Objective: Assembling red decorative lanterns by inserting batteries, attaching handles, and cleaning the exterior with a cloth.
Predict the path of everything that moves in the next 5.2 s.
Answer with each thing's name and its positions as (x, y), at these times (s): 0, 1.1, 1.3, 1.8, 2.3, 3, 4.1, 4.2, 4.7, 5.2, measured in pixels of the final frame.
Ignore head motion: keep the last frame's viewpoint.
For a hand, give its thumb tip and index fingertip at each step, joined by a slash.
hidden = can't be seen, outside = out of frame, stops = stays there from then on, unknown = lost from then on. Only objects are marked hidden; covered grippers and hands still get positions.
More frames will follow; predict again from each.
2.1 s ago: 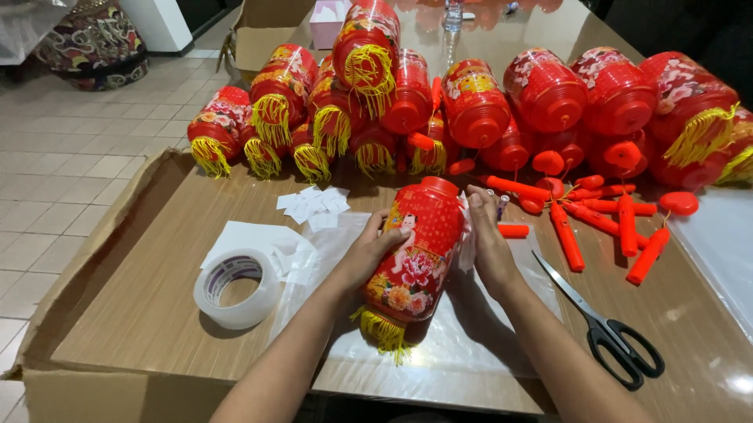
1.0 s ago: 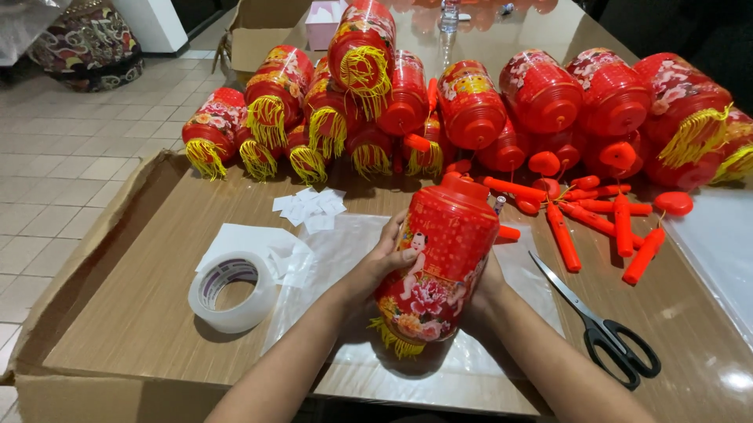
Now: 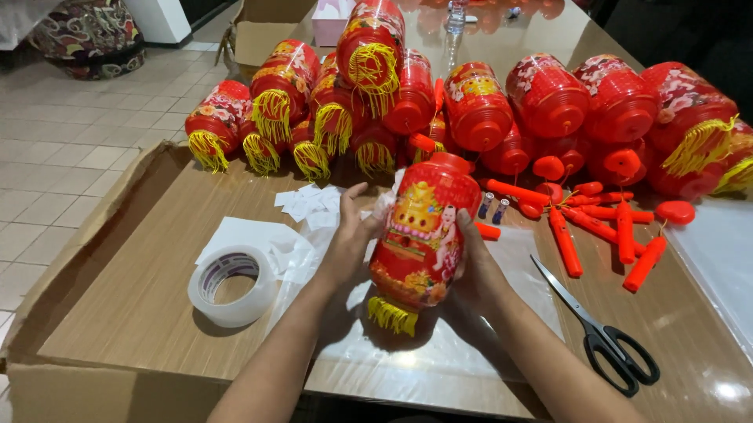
red lantern with yellow tassel and handle: (424, 235) (430, 251) (423, 262) (429, 260) (422, 266) (427, 260) (419, 257) (414, 255) (410, 252) (412, 237)
white wiping cloth: (384, 209) (404, 234) (368, 204) (449, 243) (383, 193) hidden (409, 206) (401, 207) (375, 209) (344, 232)
left hand: (390, 217)/(371, 184) (395, 235)/(390, 232) (378, 214)/(369, 215) (431, 263)/(440, 251) (376, 207)/(385, 200) (379, 214)/(393, 211) (403, 232)/(410, 218) (397, 224)/(402, 213) (376, 208)/(377, 217) (350, 183)/(356, 216)
right hand: (456, 208)/(430, 217) (459, 207)/(418, 224) (456, 213)/(416, 230) (448, 217)/(414, 234) (447, 222)/(414, 239) (438, 223)/(409, 241) (403, 300)/(424, 219) (407, 301)/(417, 218) (400, 295)/(399, 225) (405, 274)/(416, 212)

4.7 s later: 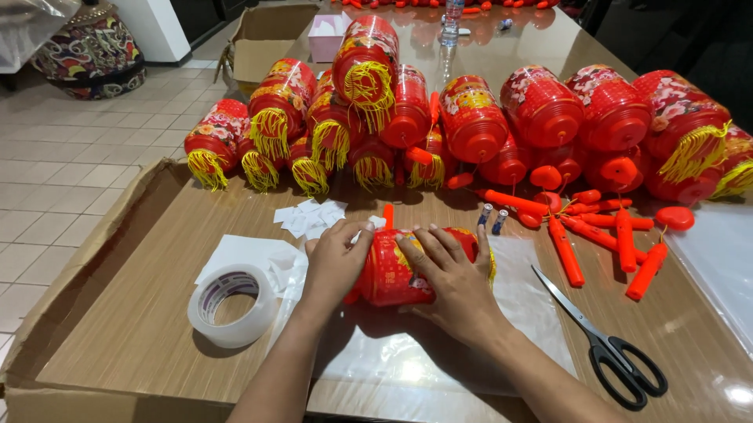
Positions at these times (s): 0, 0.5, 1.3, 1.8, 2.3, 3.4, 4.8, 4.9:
red lantern with yellow tassel and handle: (409, 267) (410, 251) (415, 245) (438, 229) (437, 244) (477, 210) (436, 251) (439, 246)
white wiping cloth: (373, 224) (343, 248) (385, 195) hidden hidden (391, 261) (394, 224) (402, 204)
left hand: (374, 223)/(375, 232) (347, 200)/(355, 231) (368, 222)/(384, 202) (374, 221)/(389, 224) (373, 223)/(394, 229) (384, 224)/(395, 236) (393, 255)/(399, 212) (406, 272)/(403, 209)
right hand: (400, 310)/(398, 240) (405, 288)/(414, 227) (410, 293)/(445, 216) (429, 241)/(466, 186) (444, 222)/(482, 174) (487, 213)/(529, 181) (450, 252)/(460, 212) (444, 250)/(463, 205)

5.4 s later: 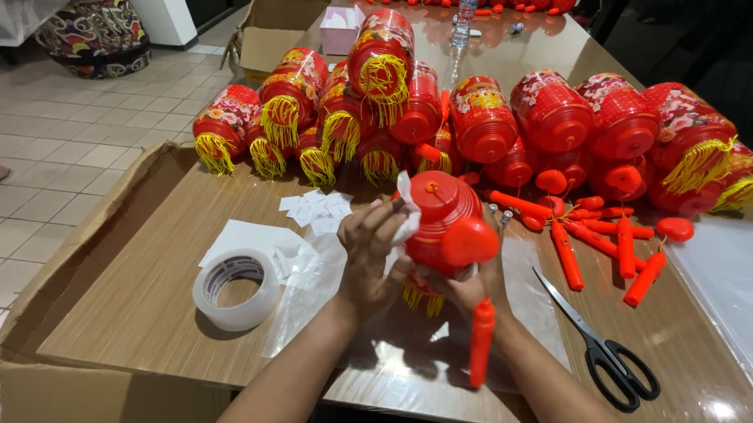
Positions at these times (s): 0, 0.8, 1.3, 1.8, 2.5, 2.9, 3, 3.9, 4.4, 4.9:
red lantern with yellow tassel and handle: (440, 226) (437, 224) (430, 242) (424, 246) (445, 237) (439, 227) (440, 226) (446, 243) (445, 265) (438, 272)
white wiping cloth: (406, 211) (364, 220) (379, 230) (358, 243) (405, 214) (423, 224) (402, 207) (390, 196) (389, 193) (392, 187)
left hand: (408, 258)/(409, 214) (364, 226)/(366, 226) (382, 217)/(381, 215) (370, 213)/(369, 235) (411, 232)/(406, 214) (423, 244)/(422, 211) (393, 239)/(393, 204) (385, 219)/(387, 209) (386, 230)/(395, 204) (374, 219)/(400, 208)
right hand: (415, 272)/(464, 211) (431, 266)/(467, 194) (411, 278)/(419, 223) (412, 286)/(409, 237) (424, 276)/(437, 215) (432, 268)/(466, 199) (434, 269)/(471, 199) (450, 250)/(465, 202) (463, 245)/(441, 227) (469, 233)/(430, 245)

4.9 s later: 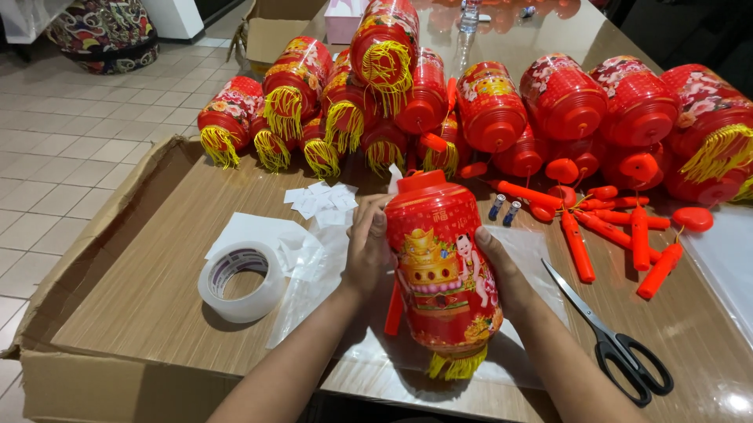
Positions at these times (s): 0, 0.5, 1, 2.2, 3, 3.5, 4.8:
red lantern with yellow tassel and handle: (441, 266) (444, 270) (447, 266) (431, 246) (424, 257) (427, 233) (437, 229)
white wiping cloth: (394, 179) (390, 190) (385, 202) (398, 207) (360, 235) (364, 230) (399, 202)
left hand: (375, 212)/(403, 201) (386, 211)/(414, 210) (390, 211)/(403, 207) (416, 242)/(409, 212) (355, 191)/(376, 227) (348, 192)/(371, 241) (410, 230)/(404, 223)
right hand: (473, 225)/(433, 238) (478, 217)/(437, 236) (476, 224)/(437, 242) (420, 291)/(441, 210) (414, 302)/(410, 231) (420, 280)/(448, 203) (421, 273)/(456, 198)

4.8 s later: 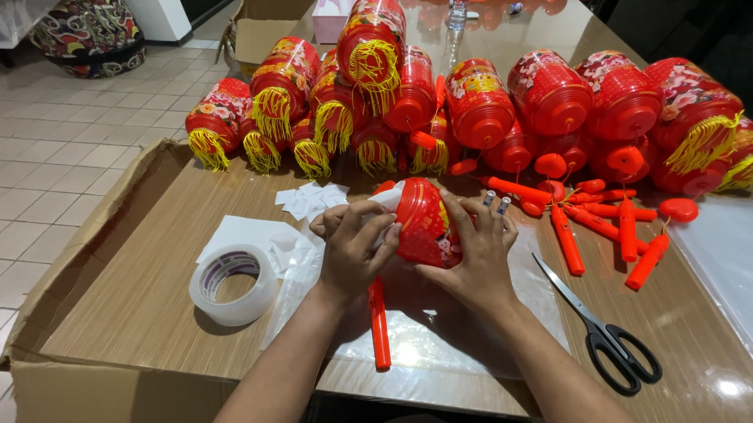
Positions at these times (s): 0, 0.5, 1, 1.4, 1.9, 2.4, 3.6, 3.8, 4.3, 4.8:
red lantern with yellow tassel and handle: (426, 226) (425, 226) (416, 244) (407, 256) (411, 257) (415, 242) (433, 254) (433, 252) (442, 238) (432, 227)
white wiping cloth: (387, 200) (399, 205) (382, 210) (356, 228) (365, 217) (417, 217) (447, 239) (398, 196) (437, 229) (448, 234)
left hand: (399, 227)/(393, 221) (408, 238)/(409, 226) (385, 220)/(388, 206) (365, 211)/(368, 214) (373, 206)/(374, 213) (415, 245)/(417, 238) (432, 265)/(442, 249) (398, 226)/(407, 209) (428, 266)/(438, 244) (439, 269)/(445, 254)
right hand: (412, 270)/(444, 195) (411, 271)/(441, 196) (404, 289)/(412, 214) (387, 297)/(383, 239) (387, 297)/(387, 235) (411, 285)/(421, 223) (457, 207)/(440, 237) (458, 206)/(435, 233) (467, 204)/(429, 226) (474, 204)/(426, 218)

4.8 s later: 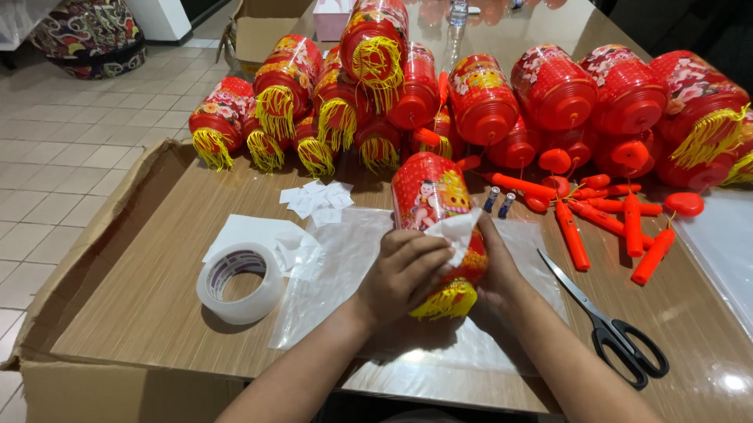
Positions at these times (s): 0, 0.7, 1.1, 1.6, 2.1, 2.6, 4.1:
red lantern with yellow tassel and handle: (438, 226) (431, 236) (451, 224) (434, 240) (438, 236) (442, 231) (439, 250)
white wiping cloth: (455, 233) (387, 186) (455, 224) (410, 186) (448, 216) (441, 213) (420, 197)
left hand: (446, 269)/(452, 253) (389, 219)/(397, 194) (438, 264)/(455, 236) (397, 224)/(412, 192) (429, 261)/(445, 221) (428, 254)/(438, 213) (407, 240)/(422, 199)
right hand: (480, 202)/(432, 217) (476, 214)/(433, 224) (475, 209)/(437, 220) (471, 217)/(425, 231) (471, 210)/(428, 226) (473, 199)/(432, 218) (462, 222)/(440, 240)

